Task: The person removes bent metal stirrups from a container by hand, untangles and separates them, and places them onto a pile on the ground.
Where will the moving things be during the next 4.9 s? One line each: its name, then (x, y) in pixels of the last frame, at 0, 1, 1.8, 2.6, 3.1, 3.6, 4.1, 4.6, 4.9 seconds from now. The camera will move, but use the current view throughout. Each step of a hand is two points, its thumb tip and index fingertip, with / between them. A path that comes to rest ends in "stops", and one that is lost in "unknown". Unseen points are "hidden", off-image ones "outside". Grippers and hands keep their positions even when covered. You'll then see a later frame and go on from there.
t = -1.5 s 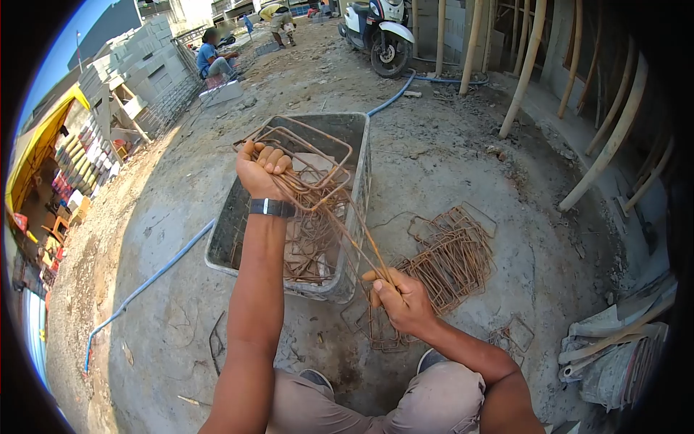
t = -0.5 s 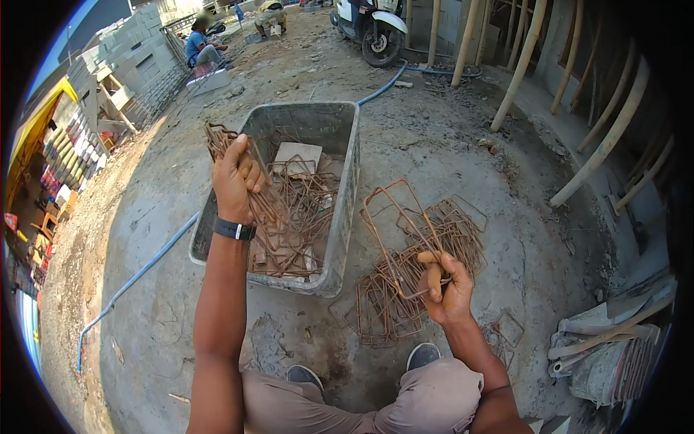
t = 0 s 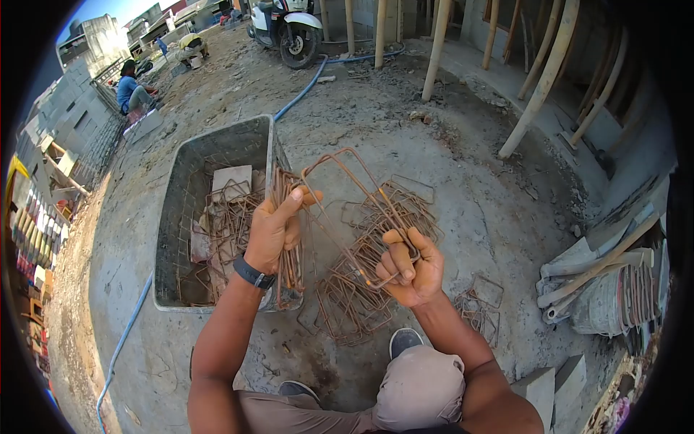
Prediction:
bundle of rusty metal stirrups: (287, 237) (282, 246) (295, 247) (337, 271) (360, 274) (379, 271) (396, 259) (386, 248) (389, 237)
pair of rusty metal stirrups: (358, 217) (374, 266) hidden hidden hidden hidden hidden hidden hidden
bent rusty metal stirrup: hidden hidden hidden hidden hidden (352, 275) (345, 280) (336, 275) (336, 271)
left hand: (293, 189)/(306, 192) (277, 200)/(289, 211) (283, 206)/(301, 220) (342, 252)/(348, 247) (347, 253)/(358, 249) (348, 256)/(362, 254) (332, 265)/(341, 277) (325, 252)/(325, 274) (321, 250)/(320, 278)
right hand: (417, 230)/(388, 236) (400, 257)/(392, 263) (351, 249)/(361, 227) (346, 277)/(344, 272) (357, 281)/(362, 268) (373, 267)/(375, 262) (399, 249)/(402, 246) (377, 262)/(378, 254) (365, 256)/(372, 242)

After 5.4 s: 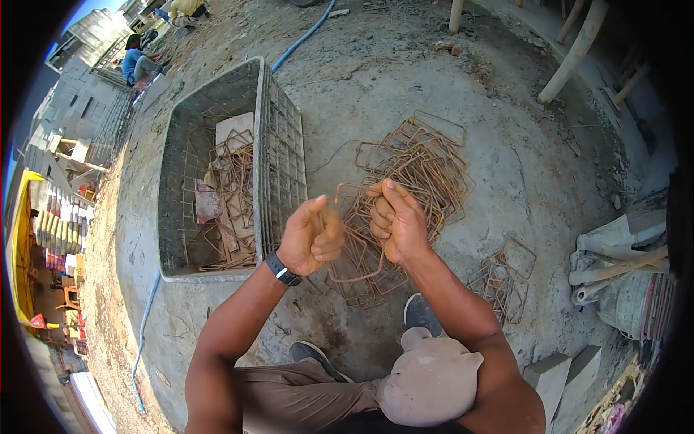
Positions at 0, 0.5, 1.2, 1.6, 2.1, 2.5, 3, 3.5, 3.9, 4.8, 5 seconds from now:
bent rusty metal stirrup: (356, 232) (400, 187) (388, 190) (379, 199) (386, 204) (402, 213) (395, 206) (407, 211) (415, 214) (423, 217) (425, 216)
left hand: (319, 195)/(329, 233) (345, 181)/(358, 211) (314, 201)/(346, 224) (324, 201)/(344, 233) (339, 204)/(355, 240) (363, 209)/(373, 248) (350, 197)/(361, 233) (357, 204)/(369, 234) (369, 210)/(379, 240) (380, 213)/(389, 241) (382, 213)/(390, 242)
right hand: (391, 179)/(374, 191) (455, 148)/(428, 155) (455, 164)/(422, 169) (438, 173)/(411, 197) (433, 168)/(419, 201) (432, 177)/(427, 210) (440, 180)/(423, 209) (470, 189)/(423, 189) (473, 196)/(402, 180) (446, 200)/(423, 186) (451, 204)/(410, 179)

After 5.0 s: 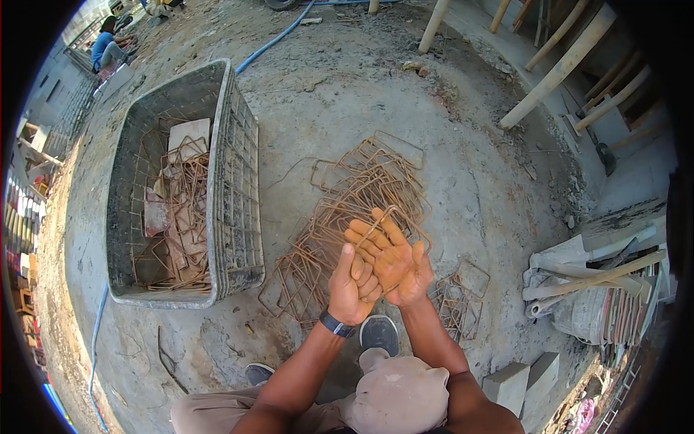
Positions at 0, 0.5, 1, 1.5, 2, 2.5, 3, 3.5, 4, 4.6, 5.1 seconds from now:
bent rusty metal stirrup: (390, 250) (391, 252) (393, 253) (384, 253) (386, 253) (457, 294) hidden hidden hidden hidden hidden
small stack of rusty metal stirrups: hidden hidden hidden hidden hidden hidden hidden (205, 172) (142, 186) (47, 233) (231, 210)
left hand: (344, 243)/(353, 274) (351, 245)/(359, 274) (350, 244)/(358, 273) (338, 245)/(354, 271) (337, 246)/(357, 269) (367, 262)/(355, 232) (188, 173)/(181, 169) (206, 159)/(200, 166) (128, 152)/(131, 140) unknown
right hand: (421, 242)/(377, 210) (401, 242)/(375, 221) (412, 242)/(378, 219) (425, 234)/(376, 221) (420, 230)/(389, 224) (456, 288)/(453, 287) (416, 268)/(422, 250) (375, 280)/(379, 263) (348, 278)/(348, 255) (67, 237)/(73, 131) (253, 194)/(252, 184)

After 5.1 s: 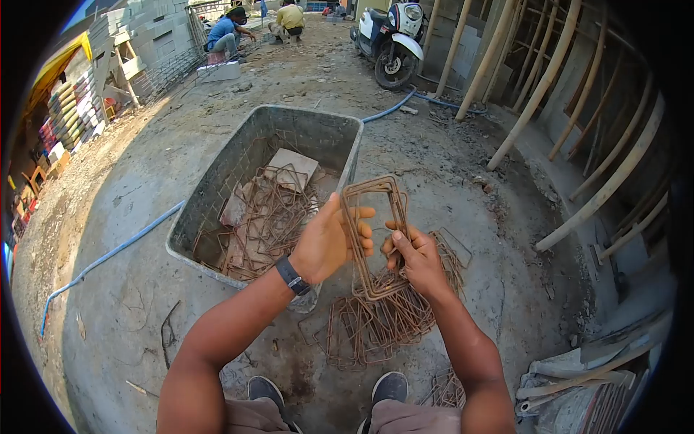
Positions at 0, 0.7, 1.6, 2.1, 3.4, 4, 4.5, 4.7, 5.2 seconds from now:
small stack of rusty metal stirrups: (376, 237) (423, 286) (397, 305) hidden hidden hidden hidden hidden hidden
tangled bunch of rusty metal stirrups: hidden hidden hidden (279, 231) (283, 183) (401, 229) (423, 252) (425, 252) (431, 254)
left hand: (332, 196)/(370, 213) (390, 251)/(404, 263) (365, 302)/(345, 297) (275, 222)/(278, 209) (256, 207)/(263, 180) (388, 239)/(393, 224) (426, 242)/(419, 231) (431, 238)/(425, 228) (432, 235)/(426, 225)
right hand: (395, 233)/(387, 227) (437, 278)/(429, 272) (412, 295)/(420, 276) (291, 226)/(292, 207) (286, 152)/(296, 153) (450, 209)/(431, 210) (442, 302)/(423, 302) (422, 306)/(417, 305) (381, 310)/(377, 312)

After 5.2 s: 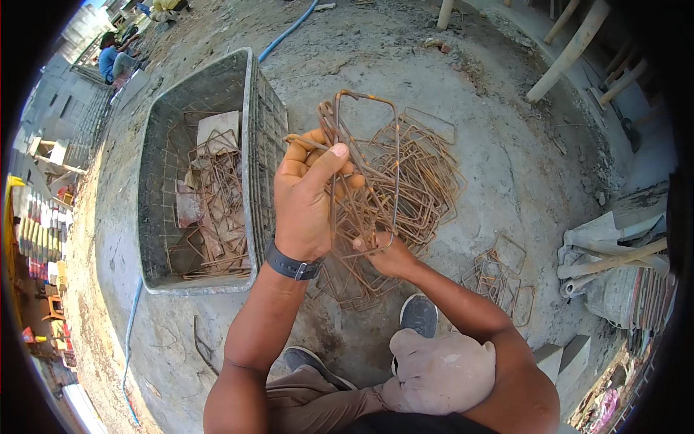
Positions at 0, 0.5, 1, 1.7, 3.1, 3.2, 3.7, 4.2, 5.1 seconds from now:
tangled bunch of rusty metal stirrups: (356, 174) (270, 159) (239, 171) (334, 245) hidden hidden hidden hidden hidden
rectangular rusty metal stirrup: hidden hidden (401, 256) (243, 161) (348, 205) (354, 207) (404, 200) (333, 217) (347, 212)
rectangular rusty metal stirrup: hidden hidden hidden hidden (330, 210) (336, 219) (338, 231) (316, 225) (326, 227)
left hand: (341, 147)/(332, 134) (258, 142)/(263, 124) (232, 158)/(245, 144) (329, 211)/(326, 212) (317, 206)/(328, 187) (316, 199)/(336, 181) (302, 198)/(332, 197) (293, 200)/(318, 180) (301, 199)/(327, 174)
right hand: (357, 243)/(357, 244) (380, 242)/(379, 243) (393, 243)/(406, 249) (223, 122)/(231, 151) (344, 189)/(348, 189) (345, 197)/(355, 191) (383, 187)/(386, 163) (322, 213)/(338, 195) (345, 210)/(358, 169)

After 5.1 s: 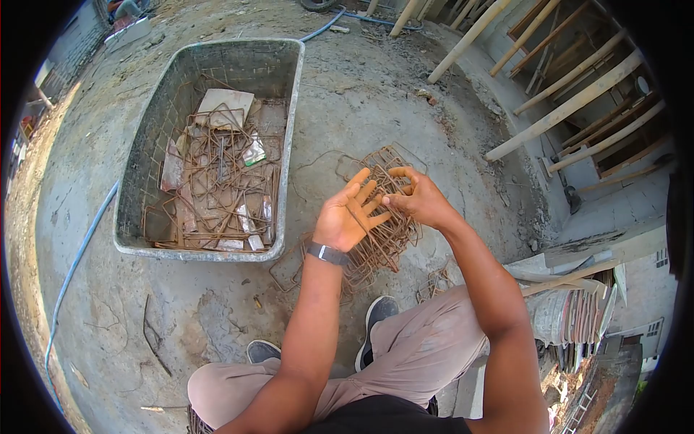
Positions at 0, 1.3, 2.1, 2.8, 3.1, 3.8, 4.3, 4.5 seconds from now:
rectangular rusty metal stirrup: (380, 204) (467, 219) hidden hidden hidden hidden hidden hidden
rectangular rusty metal stirrup: (363, 212) (340, 230) hidden hidden hidden hidden hidden hidden
few rusty metal stirrups: hidden hidden hidden (232, 199) (223, 137) (225, 177) (218, 114) (278, 112)
left hand: (355, 183)/(369, 172) (334, 204)/(337, 202) (146, 209)/(150, 189) (108, 226)/(111, 218) (114, 213)/(118, 207) (113, 213)/(116, 207) (112, 216)/(115, 209) (129, 191)/(136, 181)
right hand: (385, 200)/(392, 175) (481, 209)/(478, 208) (259, 184)/(261, 175) (226, 192)/(234, 193) (229, 133)/(227, 133) (217, 172)/(226, 177) (223, 95)/(229, 101) (297, 73)/(295, 85)

